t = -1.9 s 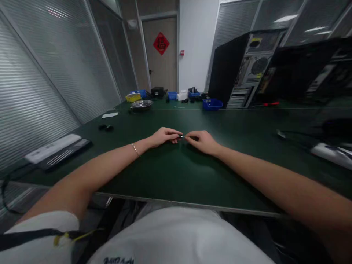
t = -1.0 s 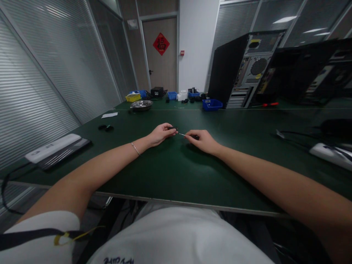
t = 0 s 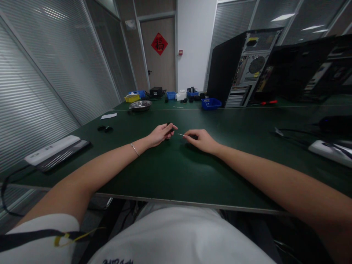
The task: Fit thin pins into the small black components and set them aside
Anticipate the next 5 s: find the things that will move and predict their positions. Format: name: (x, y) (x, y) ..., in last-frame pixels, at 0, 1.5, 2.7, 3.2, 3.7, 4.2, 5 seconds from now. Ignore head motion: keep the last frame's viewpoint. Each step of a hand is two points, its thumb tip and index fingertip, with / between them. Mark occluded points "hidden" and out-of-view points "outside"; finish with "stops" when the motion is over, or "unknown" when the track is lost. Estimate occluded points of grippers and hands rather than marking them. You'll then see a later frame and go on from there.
small black plastic housing: (171, 131) (178, 132) (179, 133) (179, 134) (179, 134) (179, 132) (177, 131)
left hand: (173, 125)/(177, 129) (177, 135)/(180, 132) (177, 135)/(180, 132) (177, 136)/(181, 133) (177, 136)/(180, 132) stops

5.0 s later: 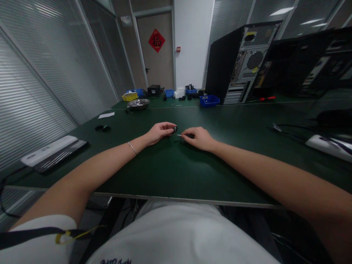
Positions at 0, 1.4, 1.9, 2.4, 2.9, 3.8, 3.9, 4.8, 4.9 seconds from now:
small black plastic housing: (175, 129) (177, 130) (179, 130) (178, 130) (144, 110) (93, 116) (94, 115) (98, 113) (99, 113)
left hand: (174, 131)/(176, 127) (175, 131)/(179, 126) (178, 131)/(180, 127) (178, 132)/(183, 124) (142, 112)/(143, 106) (94, 117)/(90, 112) (95, 116)/(91, 111) (98, 114)/(95, 109) (99, 114)/(96, 110)

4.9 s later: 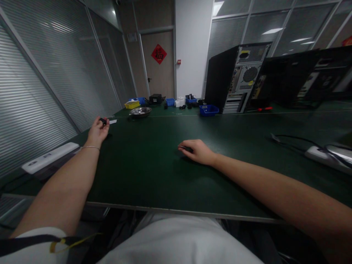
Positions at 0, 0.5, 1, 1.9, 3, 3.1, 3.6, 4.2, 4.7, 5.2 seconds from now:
small black plastic housing: (103, 121) (109, 121) (167, 131) (180, 140) (177, 139) (177, 140) (179, 141) (178, 141) (173, 138) (174, 137)
small dark-handled screwdriver: (188, 149) (188, 149) (190, 145) (191, 143) (190, 143) (191, 143) (190, 143) (191, 143) (192, 140) (192, 146)
left hand: (103, 122)/(101, 118) (108, 122)/(108, 118) (166, 133)/(170, 126) (179, 145)/(182, 134) (176, 140)/(179, 137) (176, 141)/(179, 137) (177, 142)/(180, 138) (177, 141)/(173, 137) (174, 138)/(171, 136) (174, 139)/(174, 134)
right hand: (182, 152)/(179, 151) (181, 152)/(179, 152) (183, 146)/(181, 146) (184, 146)/(182, 140) (186, 145)/(182, 143) (186, 145)/(182, 144) (186, 146)/(182, 145) (186, 145)/(182, 144) (186, 142)/(184, 141) (188, 153)/(184, 150)

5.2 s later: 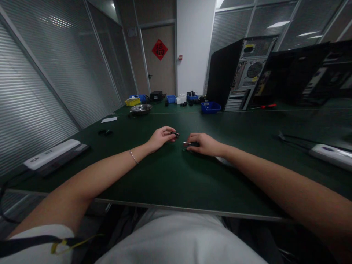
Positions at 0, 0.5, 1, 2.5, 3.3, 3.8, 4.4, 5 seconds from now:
small black plastic housing: (175, 134) (178, 136) (181, 137) (180, 137) (180, 140) (184, 141) (185, 143) (186, 145)
small dark-handled screwdriver: (193, 144) (192, 145) (198, 134) (194, 138) (193, 141) (202, 133) (203, 136) (201, 134)
tiny green circuit board: hidden hidden (183, 137) (182, 137) (184, 140) (195, 126) (194, 128) (194, 130)
left hand: (176, 136)/(175, 132) (178, 139)/(177, 134) (180, 140)/(178, 136) (183, 142)/(182, 133) (185, 149)/(183, 137) (187, 154)/(188, 131) (188, 156)/(190, 129) (189, 159)/(193, 131)
right hand: (189, 150)/(185, 147) (188, 149)/(185, 148) (189, 135)/(188, 135) (186, 140)/(182, 136) (185, 146)/(184, 140) (199, 125)/(194, 128) (197, 131)/(191, 127) (195, 132)/(191, 129)

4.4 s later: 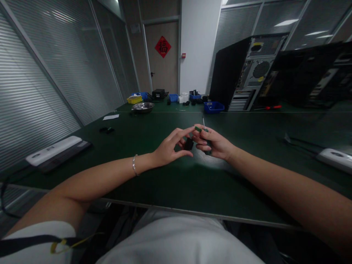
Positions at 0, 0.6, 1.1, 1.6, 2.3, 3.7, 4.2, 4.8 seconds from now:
small black plastic housing: (188, 144) (190, 146) (190, 147) (190, 146) (183, 139) (165, 125) (164, 128) (174, 135)
small dark-handled screwdriver: (207, 138) (205, 135) (206, 135) (206, 135) (197, 140) (198, 139) (197, 134) (191, 137)
tiny green circuit board: (198, 129) (198, 132) (198, 131) (199, 132) (186, 137) hidden hidden hidden
left hand: (192, 158)/(194, 130) (192, 161)/(197, 132) (192, 161)/(196, 132) (192, 160)/(196, 133) (187, 149)/(186, 134) (164, 124)/(166, 123) (164, 127)/(164, 123) (173, 130)/(175, 130)
right hand: (201, 133)/(196, 128) (199, 134)/(195, 130) (199, 136)/(194, 127) (198, 137)/(194, 126) (188, 144)/(187, 137) (189, 143)/(188, 133) (193, 138)/(190, 136) (188, 144)/(188, 142)

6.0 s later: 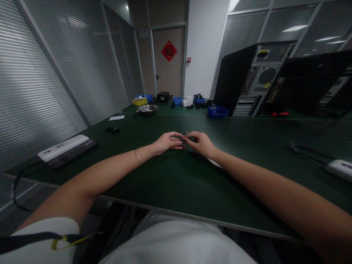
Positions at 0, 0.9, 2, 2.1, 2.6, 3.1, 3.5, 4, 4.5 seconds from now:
small black plastic housing: (183, 142) (181, 139) (105, 121) (113, 119) (179, 140) stops
left hand: (182, 143)/(183, 137) (183, 143)/(183, 136) (107, 122)/(105, 118) (115, 119)/(114, 116) (178, 140)/(182, 137) stops
right hand: (185, 140)/(184, 141) (183, 138)/(183, 138) (184, 142)/(180, 141) (184, 141)/(180, 139) (191, 140)/(187, 134) (188, 145)/(182, 138) stops

